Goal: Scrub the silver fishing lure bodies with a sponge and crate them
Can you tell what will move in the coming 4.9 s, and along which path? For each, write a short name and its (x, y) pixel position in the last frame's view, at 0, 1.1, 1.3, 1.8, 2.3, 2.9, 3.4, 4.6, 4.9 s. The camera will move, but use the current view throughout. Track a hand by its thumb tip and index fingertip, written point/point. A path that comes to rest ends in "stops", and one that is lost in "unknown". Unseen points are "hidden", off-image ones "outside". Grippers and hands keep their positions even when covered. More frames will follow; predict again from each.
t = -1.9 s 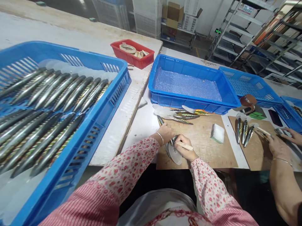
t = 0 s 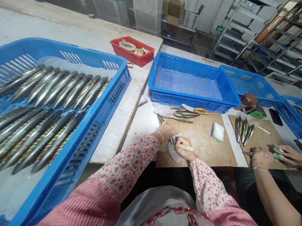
silver fishing lure with clear lip: (167, 133) (163, 152) (168, 148) stops
left hand: (170, 133)/(168, 136) (171, 148)/(166, 146) (176, 144)/(170, 142) (176, 143)/(171, 142) (175, 144)/(171, 144) stops
right hand: (178, 146)/(180, 148) (180, 147)/(182, 149) (183, 144)/(185, 145) (181, 143)/(181, 146) (179, 145)/(181, 148) (180, 144)/(181, 148) stops

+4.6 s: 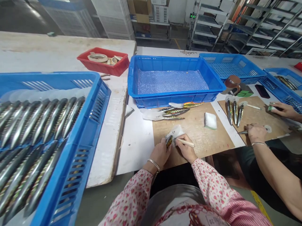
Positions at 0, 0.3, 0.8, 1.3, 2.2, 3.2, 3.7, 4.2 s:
silver fishing lure with clear lip: (164, 149) (165, 149) (167, 150) (158, 141) (160, 138) (158, 137) (159, 136) (160, 135)
flat wooden stick tool: (185, 142) (185, 143) (189, 137) (199, 131) (182, 131) (188, 128) (180, 141) (178, 143)
left hand: (171, 145)/(168, 144) (171, 145)/(168, 144) (172, 146)/(170, 145) (162, 141)/(165, 139) (163, 138)/(166, 136) (161, 137)/(164, 138) (161, 134)/(164, 137) (162, 134)/(164, 136)
right hand: (177, 140)/(178, 141) (176, 141)/(177, 143) (179, 137)/(181, 139) (191, 130)/(192, 131) (174, 135)/(176, 139) (180, 130)/(181, 129) (171, 143)/(173, 142) (170, 144)/(172, 144)

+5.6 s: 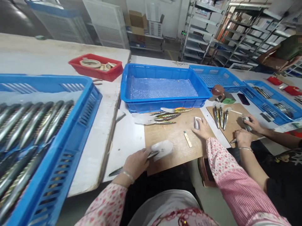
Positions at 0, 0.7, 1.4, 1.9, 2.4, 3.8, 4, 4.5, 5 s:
silver fishing lure with clear lip: (141, 161) (150, 147) (148, 147) (147, 146) (148, 146) (149, 145) (149, 146) (149, 146) (157, 156)
white and green sponge: (197, 124) (173, 134) (173, 135) (166, 133) (170, 134) (169, 135) (177, 136) (166, 134) (176, 132)
left hand: (145, 160)/(150, 154) (155, 148)/(155, 144) (156, 148)/(155, 146) (156, 148)/(155, 145) (155, 149)/(155, 145) (155, 148)/(155, 145) (155, 148)/(155, 145) (155, 148)/(155, 145) (162, 152)/(161, 150)
right hand: (193, 128)/(197, 120) (175, 143)/(174, 137) (172, 142)/(171, 139) (169, 142)/(169, 139) (172, 142)/(172, 139) (172, 143)/(172, 140) (175, 142)/(175, 140) (169, 143)/(170, 140) (179, 133)/(179, 129)

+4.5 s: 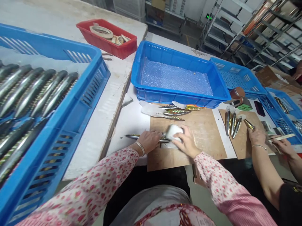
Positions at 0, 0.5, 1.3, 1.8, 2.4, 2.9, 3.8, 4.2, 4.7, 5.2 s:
silver fishing lure with clear lip: (152, 139) (160, 153) (163, 155) (163, 155) (163, 155) (162, 156) (161, 155) (161, 155) (152, 145) (152, 144)
white and green sponge: (174, 133) (185, 133) (182, 130) (180, 131) (182, 127) (178, 139) (176, 137) (176, 138) (186, 130) (182, 131)
left hand: (158, 143)/(159, 140) (166, 151)/(165, 147) (169, 153)/(166, 145) (168, 153)/(166, 146) (168, 152)/(166, 145) (168, 152)/(166, 146) (167, 152)/(166, 145) (168, 151)/(167, 144) (159, 146)/(159, 143) (158, 145)/(158, 141)
right hand: (175, 142)/(176, 139) (188, 134)/(187, 129) (178, 128)/(181, 122) (177, 129)/(179, 123) (179, 130)/(180, 126) (177, 132)/(178, 129) (176, 132)/(177, 130) (176, 132)/(178, 130) (186, 129)/(188, 124) (174, 132)/(174, 125)

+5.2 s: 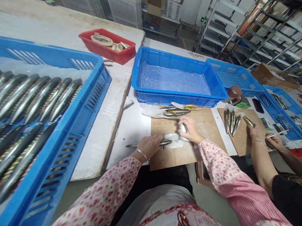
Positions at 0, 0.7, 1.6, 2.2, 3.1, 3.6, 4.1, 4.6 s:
white and green sponge: (182, 129) (179, 128) (170, 126) (184, 127) (166, 126) (183, 126) (176, 126) (171, 127)

